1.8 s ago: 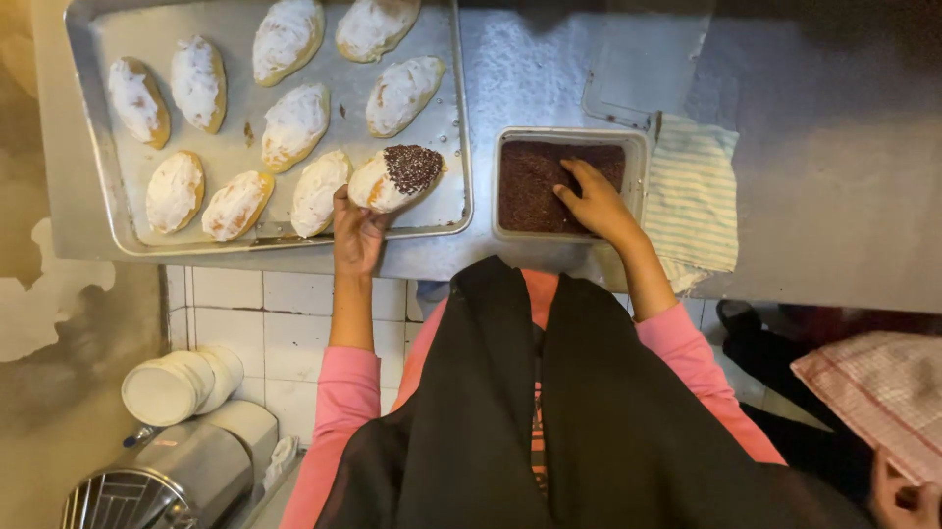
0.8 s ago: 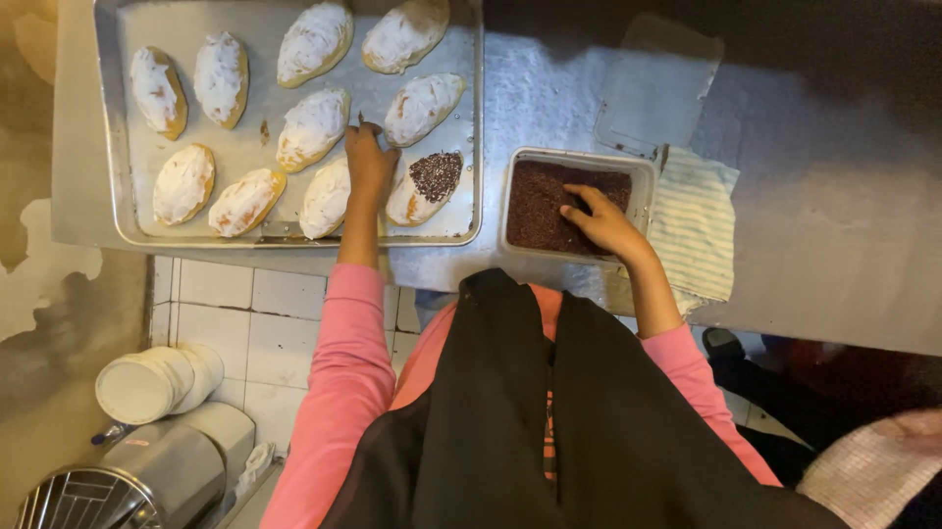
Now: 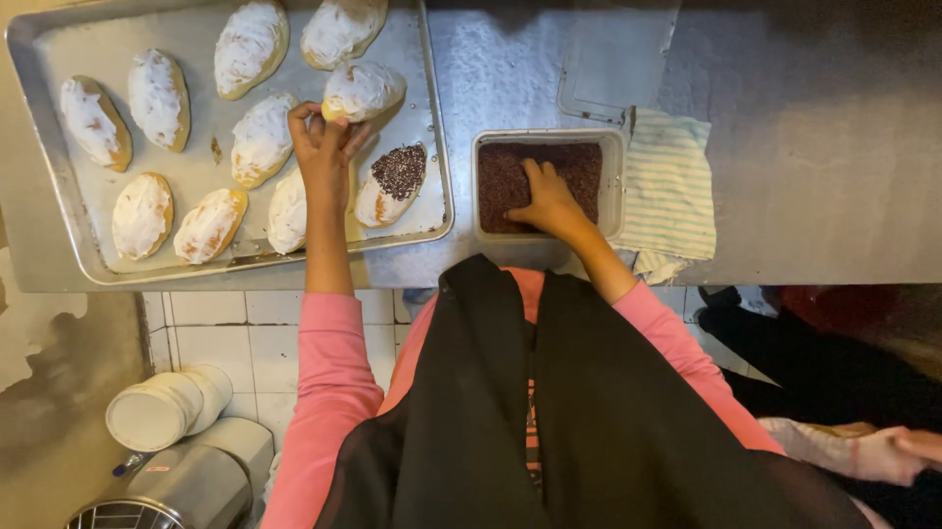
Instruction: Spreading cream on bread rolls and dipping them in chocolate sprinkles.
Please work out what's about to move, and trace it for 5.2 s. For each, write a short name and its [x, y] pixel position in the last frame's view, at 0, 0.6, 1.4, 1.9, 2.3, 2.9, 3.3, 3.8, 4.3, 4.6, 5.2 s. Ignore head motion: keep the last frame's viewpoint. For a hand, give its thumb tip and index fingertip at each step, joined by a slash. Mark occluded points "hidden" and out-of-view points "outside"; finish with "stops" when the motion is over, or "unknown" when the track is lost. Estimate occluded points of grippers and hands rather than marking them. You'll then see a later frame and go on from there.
cream-topped bread roll: [362, 93] [494, 184] [501, 178] [500, 183] [501, 172] [508, 173] [513, 172] [525, 174] stops
left hand: [341, 119]/[319, 106] [458, 209]/[446, 184] [469, 214]/[458, 191] [468, 212]/[456, 190] [466, 207]/[454, 185] [465, 208]/[453, 185] [464, 207]/[450, 183] [460, 210]/[449, 185] [463, 214]/[453, 189] stops
right hand: [509, 217]/[527, 160] [553, 198]/[553, 187] [530, 225]/[543, 162] [539, 190]/[544, 168] [544, 195]/[553, 150] [543, 191]/[549, 168] [544, 191]/[552, 149] [544, 194]/[547, 161] [539, 167]/[536, 145] [545, 211]/[538, 149] [541, 173]/[543, 153]

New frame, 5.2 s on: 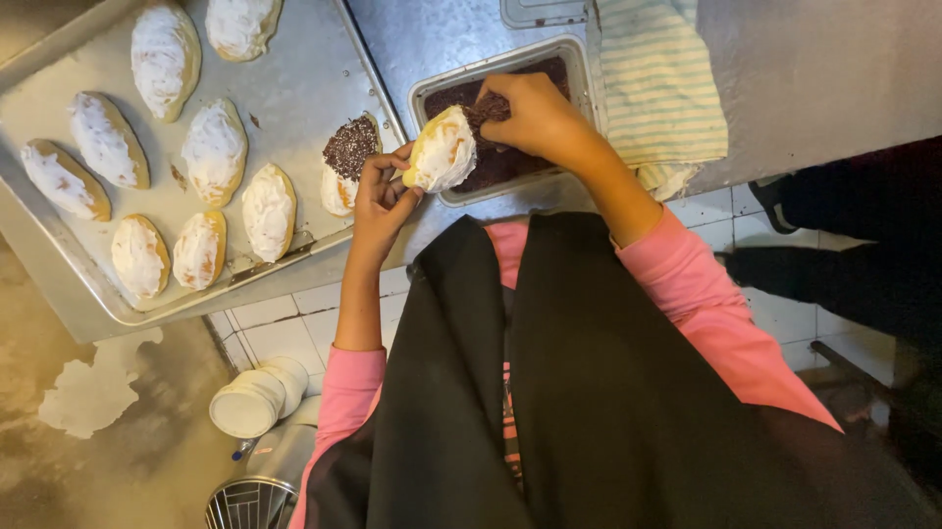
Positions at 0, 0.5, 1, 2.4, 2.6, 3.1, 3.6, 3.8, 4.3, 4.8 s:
cream-topped bread roll: [443, 148] [443, 153] [451, 165] [435, 180] [442, 173] [426, 176] [441, 176] [441, 176] [444, 176] [429, 176]
left hand: [421, 191]/[403, 168] [423, 194]/[406, 172] [405, 201]/[385, 176] [406, 181]/[392, 156] [412, 182]/[397, 158] [420, 198]/[403, 176] [426, 206]/[409, 184] stops
right hand: [486, 130]/[485, 105] [481, 122]/[475, 101] [492, 189]/[496, 98] [512, 133]/[518, 99] [505, 170]/[516, 91] [526, 145]/[523, 113] [485, 134]/[477, 120] [510, 157]/[495, 108] [524, 157]/[522, 117] [483, 131]/[464, 120]

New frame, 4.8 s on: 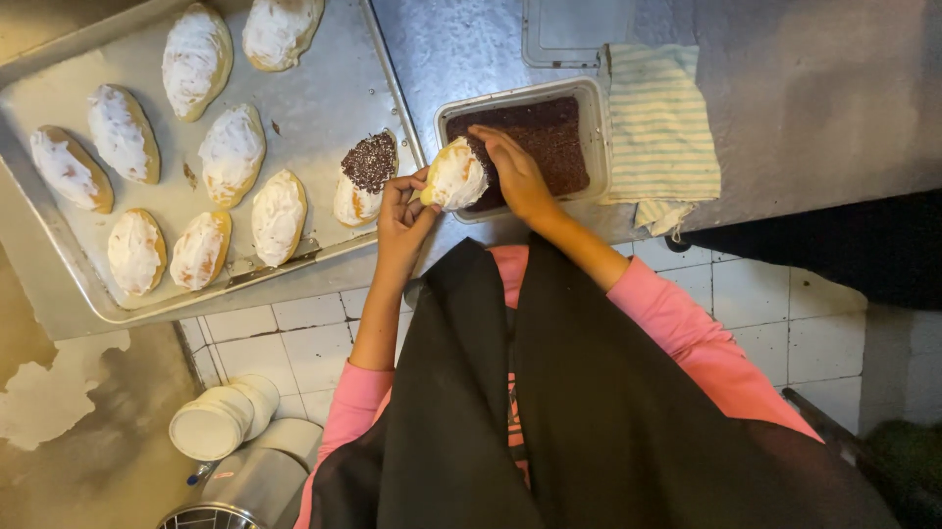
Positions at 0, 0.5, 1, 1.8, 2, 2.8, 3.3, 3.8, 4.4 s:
cream-topped bread roll: [456, 173] [443, 176] [366, 132] [302, 93] stops
cream-topped bread roll: [283, 28] [283, 28] [283, 28] [283, 28] [283, 28] [243, 49] [359, 76] [441, 147] [441, 148]
left hand: [437, 206]/[421, 187] [416, 215]/[402, 191] [338, 179]/[318, 154] [278, 135]/[271, 113] [269, 103]/[249, 81] [220, 85]/[185, 74] [332, 142]/[294, 115] [422, 186]/[399, 157] [420, 183]/[400, 156]
right hand: [496, 141]/[477, 131] [543, 122]/[534, 120] [544, 131]/[534, 128] [540, 134]/[531, 132] [538, 147]/[533, 148] [463, 209]/[489, 131] [503, 161]/[503, 130] [501, 131]/[500, 117] [500, 180]/[497, 100]

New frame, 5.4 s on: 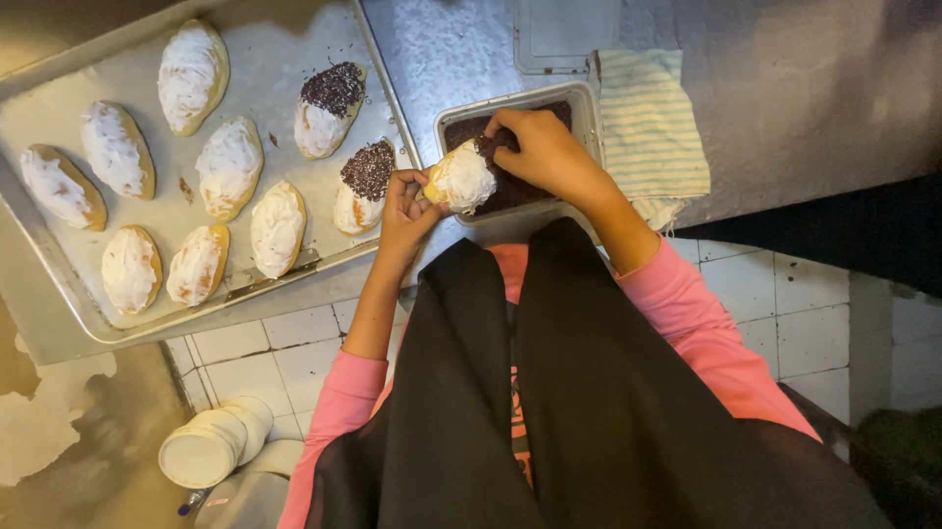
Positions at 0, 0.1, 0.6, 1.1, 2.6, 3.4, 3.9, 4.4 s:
cream-topped bread roll: [462, 175] [464, 174] [469, 177] [469, 178] [457, 190] [273, 20] [289, 32] [289, 32]
left hand: [444, 206]/[423, 181] [443, 207]/[422, 181] [445, 209]/[424, 184] [449, 210]/[428, 186] [441, 221]/[422, 196] [254, 56]/[229, 27] [262, 85]/[244, 64] [216, 145]/[181, 128]
right hand: [497, 153]/[494, 132] [507, 153]/[502, 127] [519, 193]/[516, 137] [510, 144]/[500, 132] [525, 149]/[517, 133] [530, 159]/[526, 147] [524, 160]/[522, 150] [532, 168]/[509, 150]

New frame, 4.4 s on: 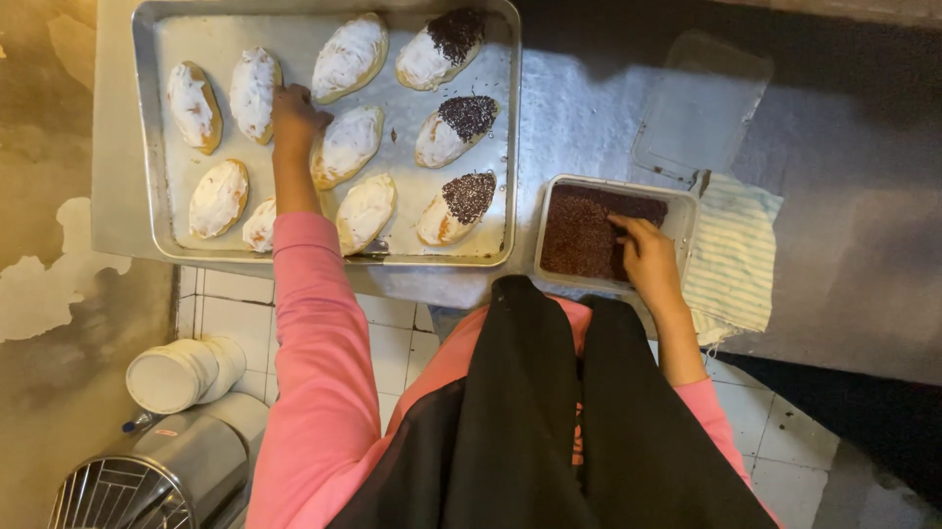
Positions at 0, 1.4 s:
cream-topped bread roll: [349, 57] [577, 205]
left hand: [330, 119]/[307, 95] [535, 234]/[521, 202]
right hand: [629, 240]/[613, 217] [651, 238]/[653, 224]

